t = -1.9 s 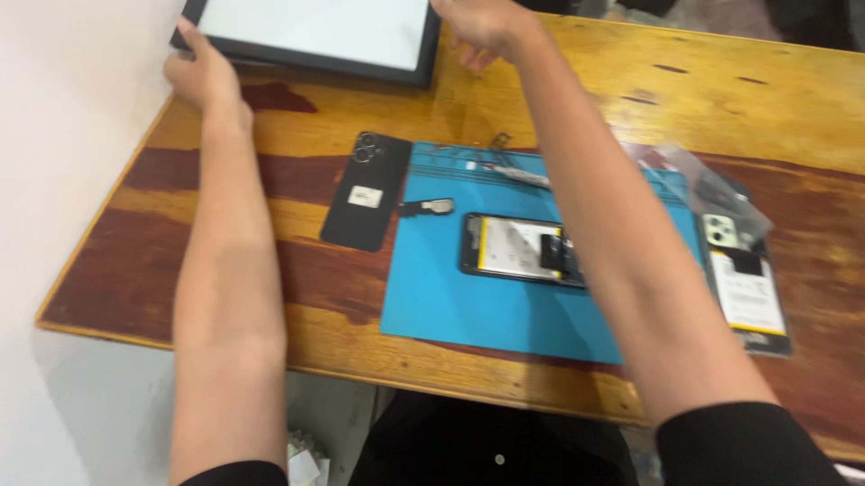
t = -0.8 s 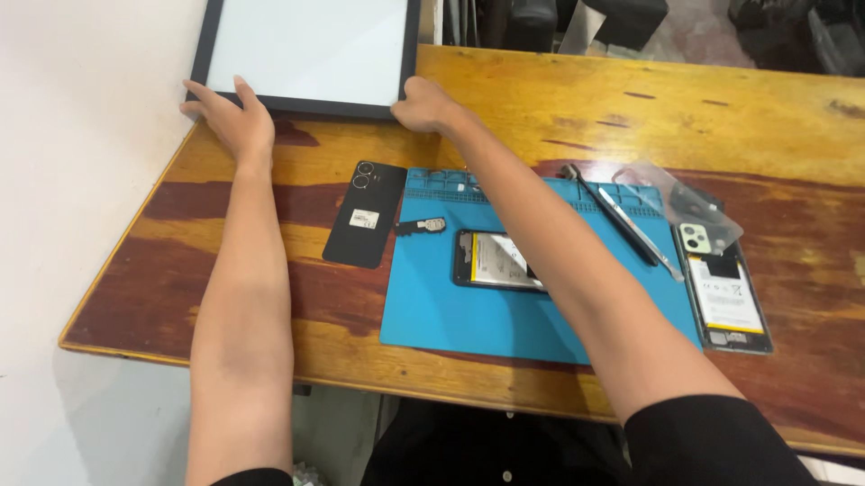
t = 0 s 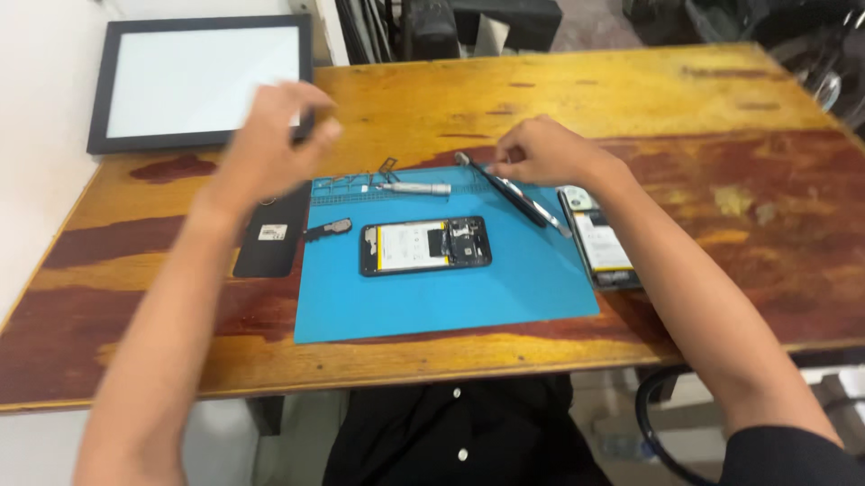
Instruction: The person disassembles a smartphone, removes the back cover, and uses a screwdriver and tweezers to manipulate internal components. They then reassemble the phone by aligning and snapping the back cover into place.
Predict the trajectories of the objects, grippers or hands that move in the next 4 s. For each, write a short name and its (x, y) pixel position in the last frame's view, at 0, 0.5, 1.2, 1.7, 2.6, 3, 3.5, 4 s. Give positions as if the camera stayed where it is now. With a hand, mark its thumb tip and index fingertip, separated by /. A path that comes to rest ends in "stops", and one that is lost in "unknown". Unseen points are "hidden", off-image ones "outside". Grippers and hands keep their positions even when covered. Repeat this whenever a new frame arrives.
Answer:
silver precision screwdriver: (416, 188) (426, 181) (497, 152) (500, 159) (513, 182) (492, 153) (468, 149) (463, 150)
left hand: (326, 135)/(320, 112) (332, 176)/(332, 171) (382, 202)/(384, 195) (456, 199)/(451, 193) (438, 172)/(422, 176) (411, 150)/(403, 157) (401, 116)/(418, 134) (406, 121)/(422, 139)
right hand: (493, 168)/(503, 168) (459, 183)/(465, 163) (496, 124)/(501, 125) (491, 152)/(499, 148) (514, 175)/(509, 169) (477, 157)/(477, 148) (453, 156)/(455, 139) (450, 156)/(452, 139)

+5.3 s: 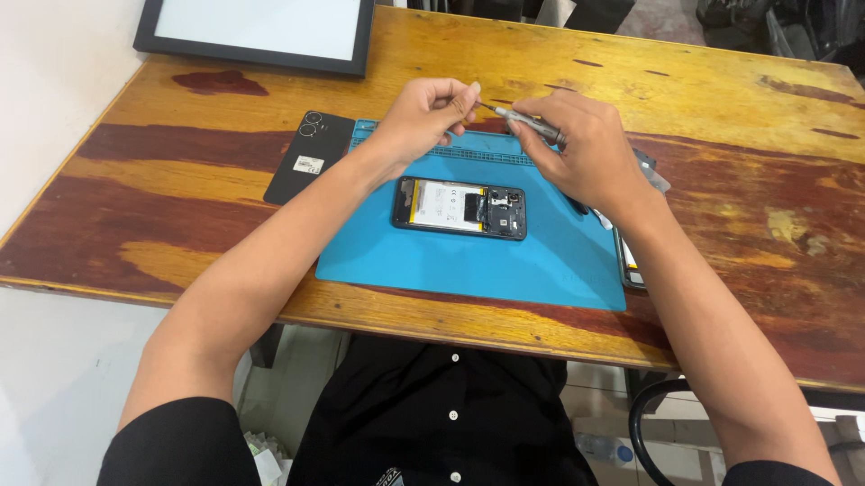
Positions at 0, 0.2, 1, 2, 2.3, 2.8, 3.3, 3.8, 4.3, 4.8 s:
silver precision screwdriver: (532, 124) (534, 128) (564, 83) (506, 138) (500, 141) (502, 147) (507, 142) (503, 140) (508, 138) (536, 122)
black phone back cover: (309, 159) (309, 159) (309, 159) (309, 159) (309, 159) (309, 159) (309, 159) (309, 159) (306, 161) (281, 70)
left hand: (476, 90)/(476, 115) (484, 104)/(478, 121) (502, 122)/(500, 138) (489, 123)/(481, 191) (489, 126)/(484, 190) (447, 75)/(475, 139) (415, 33)/(415, 69) (350, 117)/(338, 106) (316, 174)/(317, 106) (253, 6)/(254, 5)
right hand: (514, 128)/(519, 109) (516, 132)/(523, 113) (546, 88)/(603, 60) (499, 142)/(522, 102) (497, 149)/(515, 109) (506, 142)/(526, 123) (501, 155)/(532, 120) (499, 161)/(528, 124) (501, 149)/(525, 112) (549, 133)/(536, 98)

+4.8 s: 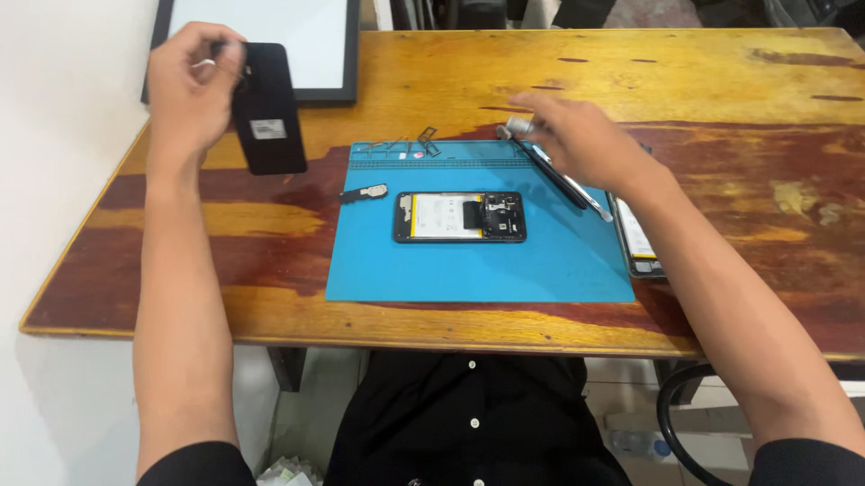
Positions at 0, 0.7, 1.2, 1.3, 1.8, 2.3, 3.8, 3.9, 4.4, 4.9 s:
black phone back cover: (268, 111) (407, 186) (355, 191) (355, 192) (370, 171) (377, 173) (406, 162) (407, 162) (400, 121) (413, 112)
black smartphone body: (459, 217) (459, 217) (458, 216) (459, 211) (454, 185) (461, 180) (468, 168) (468, 169) (451, 169) (457, 174)
left hand: (241, 52)/(243, 51) (446, 211)/(454, 125) (406, 160)/(416, 91) (405, 163)/(417, 91) (413, 134)/(412, 97) (391, 131)/(440, 101) (466, 195)/(447, 116) (466, 186)/(448, 115) (422, 130)/(436, 112) (428, 136)/(444, 116)
right hand: (535, 134)/(518, 102) (498, 170)/(504, 152) (507, 248)/(499, 191) (508, 245)/(499, 185) (488, 217)/(469, 143) (488, 162)/(482, 154) (468, 191)/(468, 91) (469, 184)/(471, 89) (471, 151)/(465, 107) (491, 125)/(481, 138)

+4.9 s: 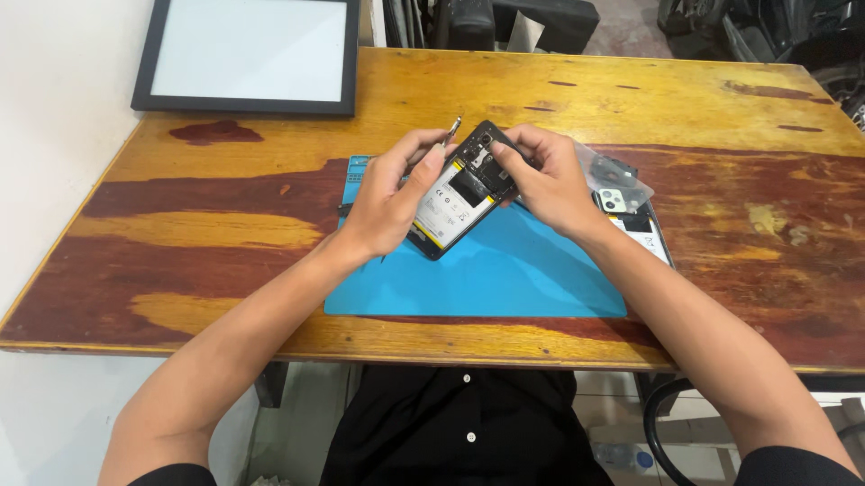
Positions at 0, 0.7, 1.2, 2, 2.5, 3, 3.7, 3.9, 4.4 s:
black phone back cover: (447, 135) (447, 137) (451, 140) (450, 153) (441, 180) (452, 190) (444, 206) (440, 197) (439, 193)
black smartphone body: (459, 190) (460, 190) (462, 192) (463, 192) (468, 202) (467, 196) (444, 206) (440, 197) (439, 193)
left hand: (440, 154)/(453, 135) (440, 154)/(453, 138) (444, 159)/(456, 139) (452, 169)/(461, 146) (481, 196)/(443, 137) (477, 198)/(456, 138) (461, 211)/(488, 190) (453, 193)/(479, 185) (454, 199)/(478, 190)
right hand: (496, 145)/(485, 156) (489, 147)/(488, 143) (492, 150)/(498, 153) (496, 146)/(500, 154) (497, 153)/(480, 144) (493, 146)/(479, 146) (486, 159)/(469, 131) (462, 190)/(478, 117) (430, 257)/(477, 122)

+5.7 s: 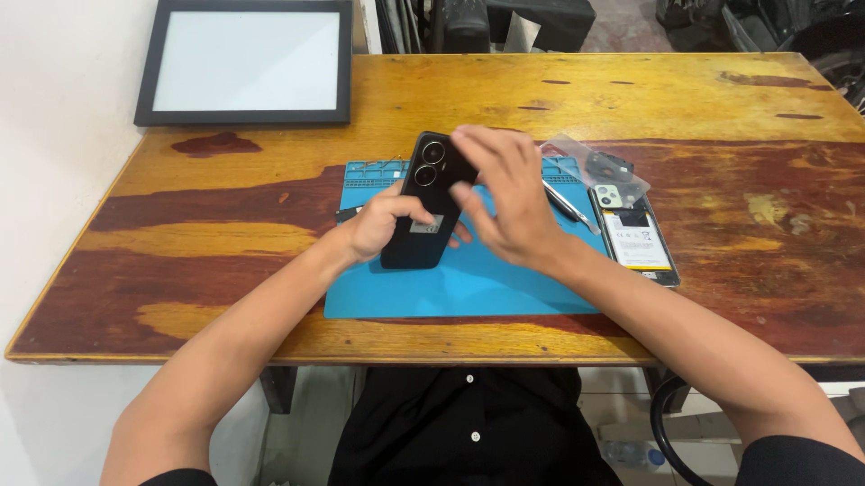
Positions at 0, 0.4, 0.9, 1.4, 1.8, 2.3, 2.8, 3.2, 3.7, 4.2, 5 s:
black phone back cover: (428, 203) (437, 210) (442, 200) stops
black smartphone body: (428, 203) (437, 210) (442, 200) stops
left hand: (426, 213)/(459, 189) (435, 232)/(472, 209) (445, 187)/(441, 184) (453, 197)/(448, 174) (454, 194)/(447, 174) (456, 195)/(449, 175) (452, 190)/(439, 165) (451, 191)/(440, 165) (457, 201)/(446, 120) (458, 208)/(446, 133) (449, 194)/(441, 131)
right hand: (452, 197)/(460, 134) (468, 170)/(472, 165) (475, 156)/(480, 157) (480, 148)/(479, 160) (479, 147)/(480, 161) (473, 150)/(478, 157) (473, 154)/(471, 129) (472, 154)/(474, 141) (476, 153)/(474, 139) (474, 156)/(467, 134) (468, 158)/(464, 129)

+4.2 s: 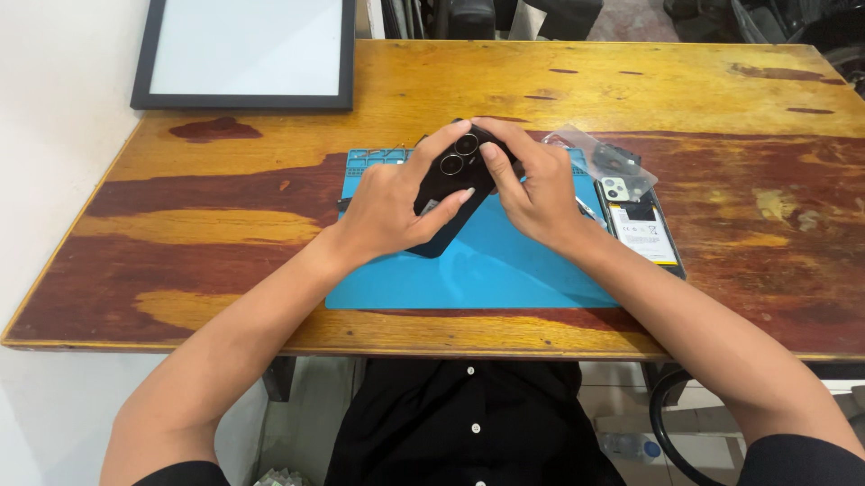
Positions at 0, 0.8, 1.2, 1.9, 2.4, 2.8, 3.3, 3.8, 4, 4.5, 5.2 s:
black phone back cover: (453, 189) (450, 189) (448, 188) (446, 192) (451, 196) (422, 166) (388, 150) (392, 148) (403, 153) (412, 172) (439, 199)
black smartphone body: (453, 189) (450, 189) (448, 188) (446, 192) (451, 196) (422, 166) (386, 153) (389, 151) (400, 156) (412, 172) (439, 199)
left hand: (465, 198)/(456, 120) (457, 184)/(450, 118) (453, 177)/(455, 114) (449, 170)/(432, 110) (455, 200)/(489, 192) (425, 180)/(455, 144) (407, 155)/(409, 122) (376, 114)/(411, 128) (395, 126)/(423, 130) (412, 183)/(451, 144) (436, 219)/(468, 202)
right hand: (483, 145)/(477, 122) (477, 147)/(473, 116) (476, 148)/(469, 116) (485, 138)/(482, 155) (487, 138)/(481, 156) (443, 204)/(470, 136) (424, 227)/(414, 202) (440, 213)/(422, 193) (436, 233)/(421, 209) (436, 213)/(448, 151) (454, 177)/(452, 160)

